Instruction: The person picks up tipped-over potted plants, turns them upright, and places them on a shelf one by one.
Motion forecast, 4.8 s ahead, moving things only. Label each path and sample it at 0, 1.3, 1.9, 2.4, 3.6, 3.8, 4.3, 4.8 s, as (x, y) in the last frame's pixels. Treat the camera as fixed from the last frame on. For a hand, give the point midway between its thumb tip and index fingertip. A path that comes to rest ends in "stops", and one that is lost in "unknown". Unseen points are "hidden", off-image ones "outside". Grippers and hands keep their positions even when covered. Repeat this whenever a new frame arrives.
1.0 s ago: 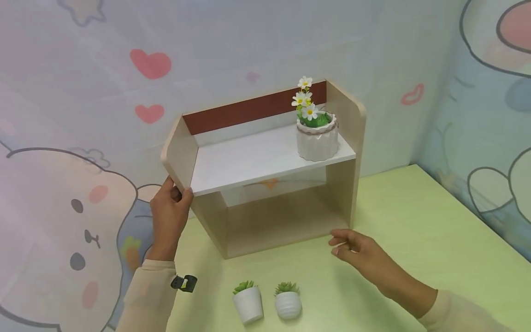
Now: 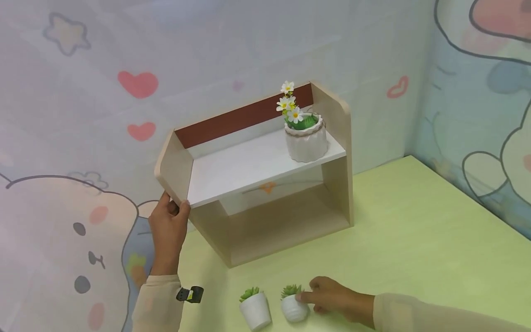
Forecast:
yellow-green succulent in round white pot: (294, 304) (292, 305) (295, 303) (300, 289) (304, 292) (303, 292) (298, 292) (289, 253)
right hand: (300, 284) (285, 288) (287, 286) (292, 278) (298, 284) (299, 287) (294, 287) (285, 249)

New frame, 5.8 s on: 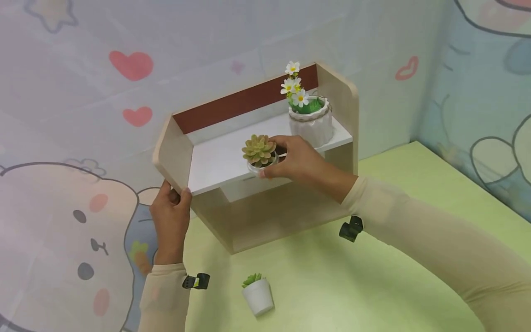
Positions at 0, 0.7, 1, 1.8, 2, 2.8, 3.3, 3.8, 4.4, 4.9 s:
yellow-green succulent in round white pot: (261, 156) (261, 145) stops
right hand: (259, 160) (258, 150) (257, 148) (259, 144) (261, 144) (279, 214) (280, 263) (278, 265) (264, 274) (262, 284)

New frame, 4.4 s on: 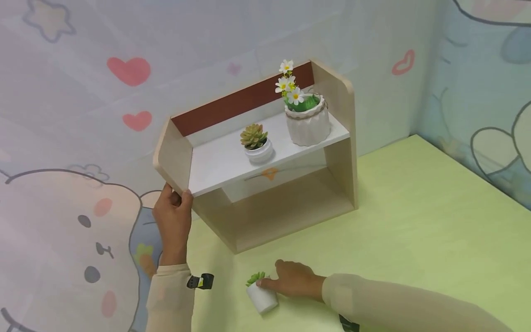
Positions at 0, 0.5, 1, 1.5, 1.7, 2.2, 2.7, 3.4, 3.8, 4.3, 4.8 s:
green succulent in tapered white pot: (261, 292) (262, 292) (262, 294) (270, 283) (277, 273) (284, 274) (288, 277) (287, 279) (287, 279) (284, 275) (273, 256)
right hand: (267, 272) (265, 282) (255, 283) (263, 274) (270, 263) (280, 269) (282, 272) (284, 269) (283, 273) (281, 270) (270, 253)

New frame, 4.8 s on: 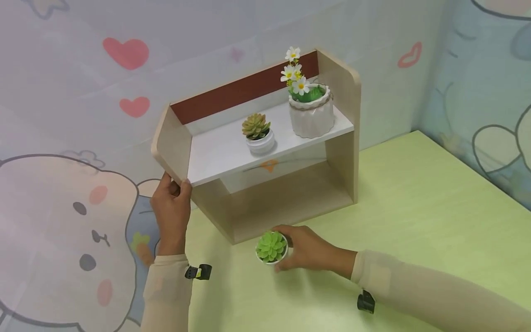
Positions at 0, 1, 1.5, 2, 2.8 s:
green succulent in tapered white pot: (272, 249) (235, 197) (214, 174) (203, 161) (202, 153)
right hand: (269, 246) (236, 197) (215, 175) (206, 164) (206, 155)

